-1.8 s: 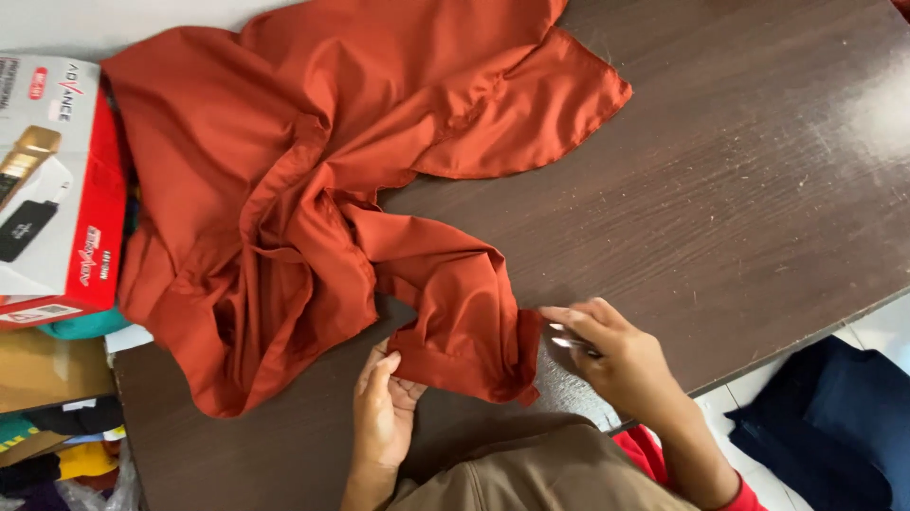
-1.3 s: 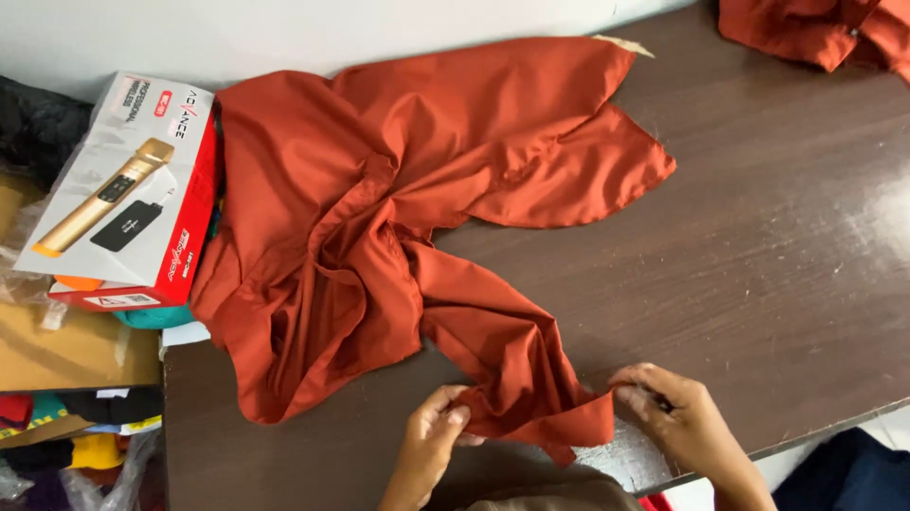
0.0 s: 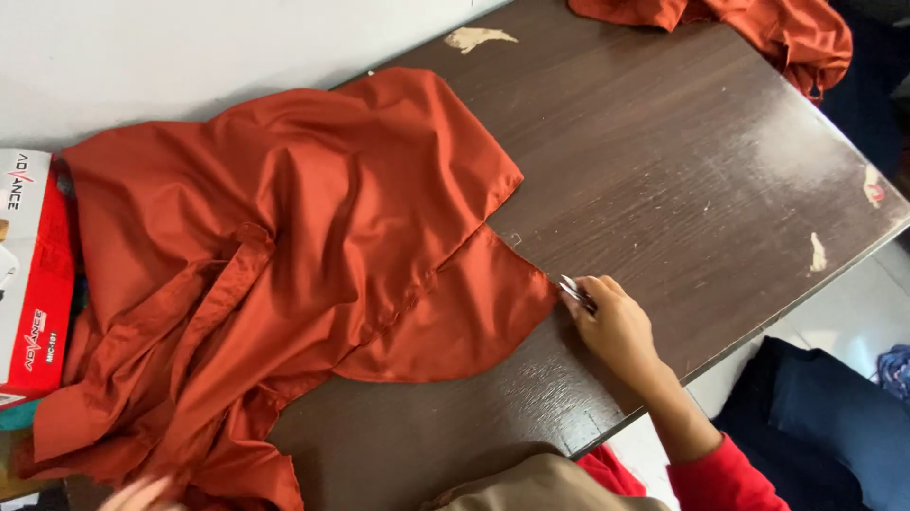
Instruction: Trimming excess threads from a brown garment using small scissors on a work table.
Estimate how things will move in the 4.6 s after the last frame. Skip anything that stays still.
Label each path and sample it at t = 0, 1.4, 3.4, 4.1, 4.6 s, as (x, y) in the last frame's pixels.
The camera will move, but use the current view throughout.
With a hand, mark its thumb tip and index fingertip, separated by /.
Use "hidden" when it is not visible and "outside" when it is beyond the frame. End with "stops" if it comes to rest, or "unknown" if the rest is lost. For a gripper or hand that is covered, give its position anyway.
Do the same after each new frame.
rust-brown garment with a narrow strap: (284, 270) (232, 274) (546, 190) (509, 174) (503, 215)
small metal thread scissors: (577, 294) (596, 319) (767, 288) (516, 267) (519, 266)
left hand: (174, 488)/(180, 468) (248, 377)/(255, 358) (331, 289)/(292, 246) (235, 295)/(218, 279) (231, 279)/(239, 247)
right hand: (569, 306)/(572, 287) (581, 325)/(575, 315) (753, 299)/(760, 274) (526, 282)/(527, 257) unknown

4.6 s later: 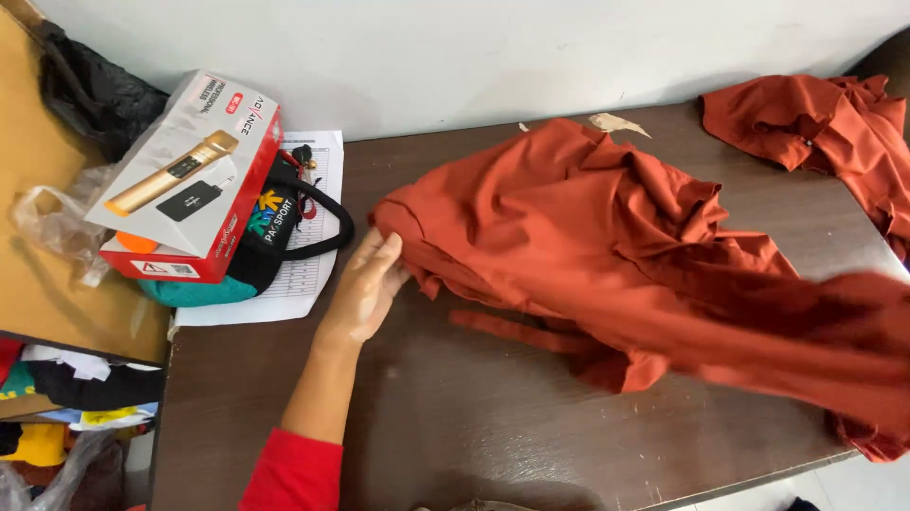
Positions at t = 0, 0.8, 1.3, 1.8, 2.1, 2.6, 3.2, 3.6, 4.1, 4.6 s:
rust-brown garment with a narrow strap: (611, 263) (487, 261) (487, 261) (454, 225) (459, 227) (468, 233) (461, 239) stops
small metal thread scissors: (606, 313) (627, 310) (591, 214) (558, 127) (572, 324) (573, 408) (574, 440) (578, 423) (553, 421) (553, 426)
left hand: (398, 234)/(405, 213) (345, 320)/(349, 302) (427, 358)/(425, 328) (426, 356)/(419, 331) (483, 371)/(482, 372) (530, 388)/(523, 391) (525, 389)/(516, 374) (523, 387)/(508, 362) (526, 391)/(515, 367) (527, 392)/(516, 370)

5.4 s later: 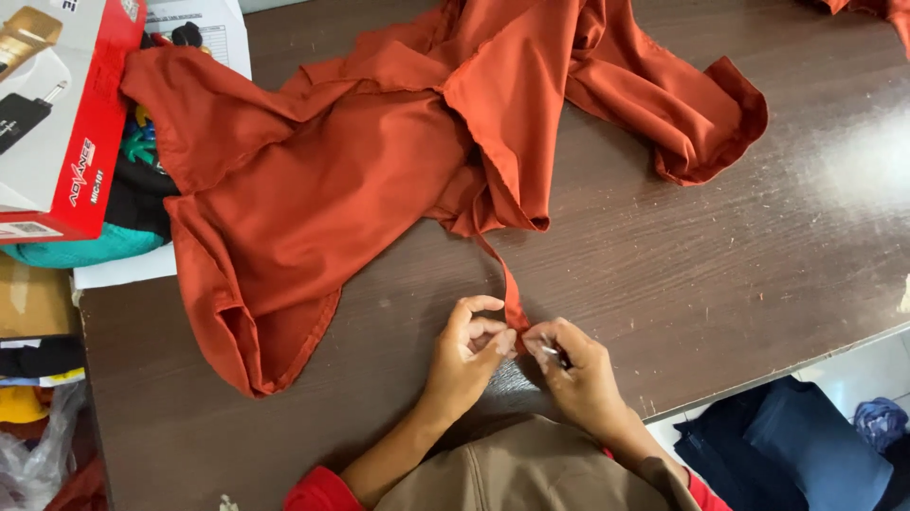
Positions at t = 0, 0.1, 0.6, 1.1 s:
small metal thread scissors: (556, 353) (572, 373) (552, 411) hidden
left hand: (510, 338)/(504, 310) (509, 335)/(501, 313) (487, 314)/(478, 299) (481, 318)/(489, 292)
right hand: (533, 347)/(529, 349) (534, 373)/(552, 391) (543, 405)/(542, 413) (678, 439)/(635, 409)

